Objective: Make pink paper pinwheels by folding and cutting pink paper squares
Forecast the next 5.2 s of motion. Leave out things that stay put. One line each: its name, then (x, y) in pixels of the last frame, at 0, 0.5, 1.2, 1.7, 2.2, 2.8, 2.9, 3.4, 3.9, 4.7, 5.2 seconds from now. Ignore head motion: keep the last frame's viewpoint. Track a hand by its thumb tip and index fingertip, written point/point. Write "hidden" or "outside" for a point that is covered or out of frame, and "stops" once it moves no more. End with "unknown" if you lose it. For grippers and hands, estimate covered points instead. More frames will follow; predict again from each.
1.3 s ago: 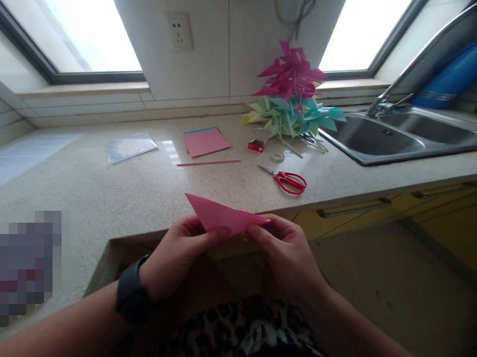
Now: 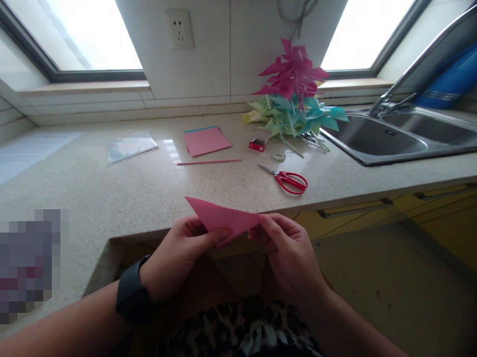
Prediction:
folded pink paper triangle: (221, 220) (239, 251) (253, 257) (244, 246) (244, 244) (250, 238) (250, 238) (250, 242) (253, 244) (248, 239) (245, 240)
left hand: (231, 233)/(232, 229) (243, 268)/(252, 260) (251, 267)/(248, 266) (232, 239)/(225, 232) (231, 235)/(225, 227) (225, 237)/(224, 238) (226, 238)/(225, 240) (232, 241)/(222, 226) (230, 238)/(226, 225) (234, 232)/(234, 235) (236, 242)/(232, 246)
right hand: (261, 217)/(255, 222) (248, 233)/(245, 227) (250, 226)/(250, 230) (267, 219)/(268, 221) (268, 216)/(270, 219) (273, 225)/(274, 226) (274, 226)/(275, 227) (278, 225)/(278, 225) (282, 233)/(288, 221) (257, 260)/(247, 255) (256, 260)/(245, 254)

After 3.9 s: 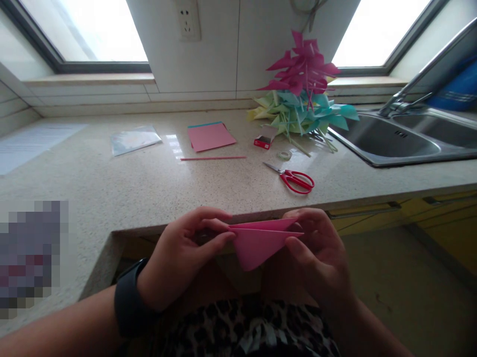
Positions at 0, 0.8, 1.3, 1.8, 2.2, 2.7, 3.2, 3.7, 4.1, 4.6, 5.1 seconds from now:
folded pink paper triangle: (258, 243) (252, 238) (249, 239) (252, 221) (260, 227) (263, 244) (258, 240) (256, 244) stops
left hand: (234, 236)/(230, 222) (238, 231)/(237, 233) (240, 241)/(236, 244) (241, 249)/(242, 254) (240, 247)/(243, 244) (242, 247)/(244, 241) (236, 236)/(235, 232) (235, 237)/(233, 235) (232, 237)/(229, 233) (230, 238)/(227, 234) (227, 234)/(227, 231)
right hand: (288, 233)/(295, 221) (261, 260)/(251, 255) (260, 259)/(249, 253) (259, 248)/(255, 248) (254, 237)/(262, 228) (280, 223)/(278, 224) (285, 221)/(282, 220) (286, 223)/(283, 221) (289, 223)/(286, 221) (291, 224)/(289, 222) (295, 222)/(292, 224)

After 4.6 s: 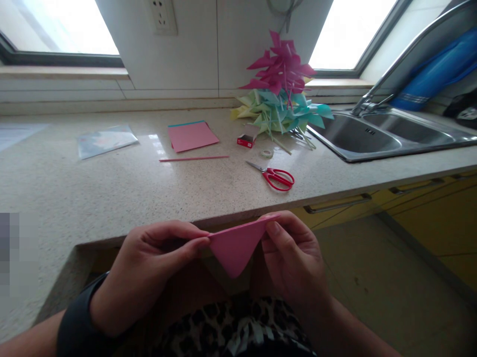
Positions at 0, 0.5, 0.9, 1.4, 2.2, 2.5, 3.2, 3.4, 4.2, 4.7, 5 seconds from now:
folded pink paper triangle: (236, 245) (236, 245) (238, 245) (235, 244) (223, 252) (230, 248) (229, 255) (232, 257) (221, 270) (222, 242) (222, 244)
left hand: (208, 241)/(205, 238) (205, 237)/(204, 234) (214, 250)/(214, 243) (205, 245)/(209, 241) (192, 239)/(198, 240) (197, 243)/(203, 244) (202, 240)/(203, 244) (208, 244)/(206, 249) (213, 251)/(211, 259) (211, 244)/(218, 243) (214, 250)/(221, 251)
right hand: (268, 223)/(267, 220) (272, 220)/(270, 222) (274, 219)/(276, 220) (273, 224)/(274, 223) (267, 235)/(268, 236) (267, 231)/(269, 228) (272, 222)/(269, 226) (266, 218)/(266, 221) (230, 245)/(228, 244) (236, 234)/(238, 241) (230, 245)/(224, 237)

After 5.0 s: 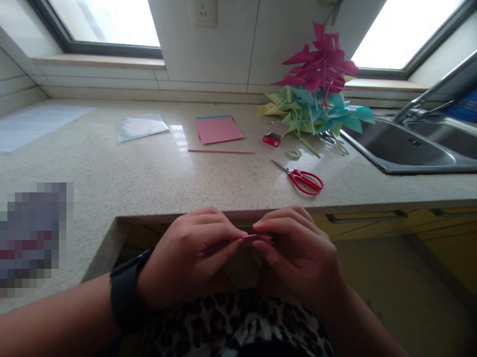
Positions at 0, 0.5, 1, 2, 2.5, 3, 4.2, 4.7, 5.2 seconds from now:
folded pink paper triangle: (252, 238) (260, 246) (259, 244) (254, 243) (242, 208) (239, 196) (231, 197) (238, 196) (233, 186)
left hand: (243, 242)/(250, 245) (242, 235)/(246, 236) (242, 222)/(240, 223) (231, 210)/(232, 216) (218, 189)/(216, 184) (226, 206)/(234, 191) (229, 206)/(232, 195) (220, 209)/(224, 192) (229, 201)/(222, 184)
right hand: (258, 241)/(256, 232) (276, 228)/(274, 235) (275, 220)/(276, 227) (272, 224)/(274, 231) (256, 193)/(253, 190) (242, 178)/(241, 180) (232, 203)/(223, 182) (252, 195)/(236, 184) (241, 197)/(235, 174)

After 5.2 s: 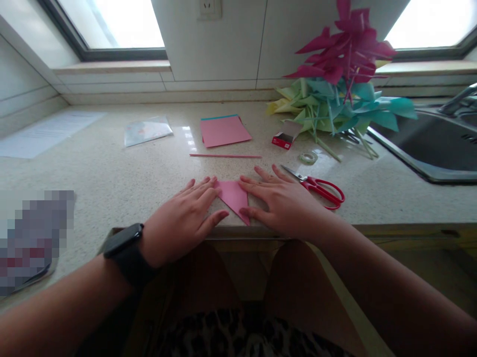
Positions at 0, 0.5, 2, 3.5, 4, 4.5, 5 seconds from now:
folded pink paper triangle: (235, 196) (236, 196) (230, 194) (245, 187) (247, 199) (245, 201) (222, 187)
left hand: (229, 214)/(223, 193) (233, 212)/(235, 184) (230, 211)/(221, 186) (231, 200)/(231, 200) (243, 207)/(251, 163) (235, 201)/(235, 200) (217, 180)/(222, 177)
right hand: (243, 209)/(238, 182) (241, 212)/(237, 179) (231, 209)/(226, 180) (261, 189)/(255, 182) (261, 191)/(261, 180) (263, 190)/(261, 190) (315, 188)/(314, 187)

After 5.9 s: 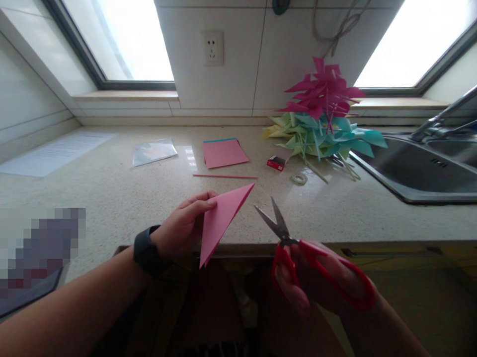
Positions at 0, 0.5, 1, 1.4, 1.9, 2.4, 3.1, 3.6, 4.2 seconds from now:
folded pink paper triangle: (221, 216) (223, 225) (228, 232) (225, 230) (221, 223) (221, 219) (233, 242) stops
red-handled scissors: (302, 256) (298, 254) (301, 246) (294, 250) (293, 250) (298, 262) (307, 283) stops
left hand: (220, 203)/(217, 207) (225, 209)/(221, 214) (228, 214)/(227, 218) (228, 212)/(223, 218) (224, 214)/(223, 203) (226, 215)/(227, 226) (233, 242)/(239, 258) stops
right hand: (322, 255)/(287, 280) (312, 246)/(287, 275) (317, 238)/(295, 265) (311, 244)/(288, 273) (311, 243)/(289, 271) (317, 259)/(292, 289) (336, 298)/(297, 306) (340, 298)/(299, 305) (337, 297)/(299, 303)

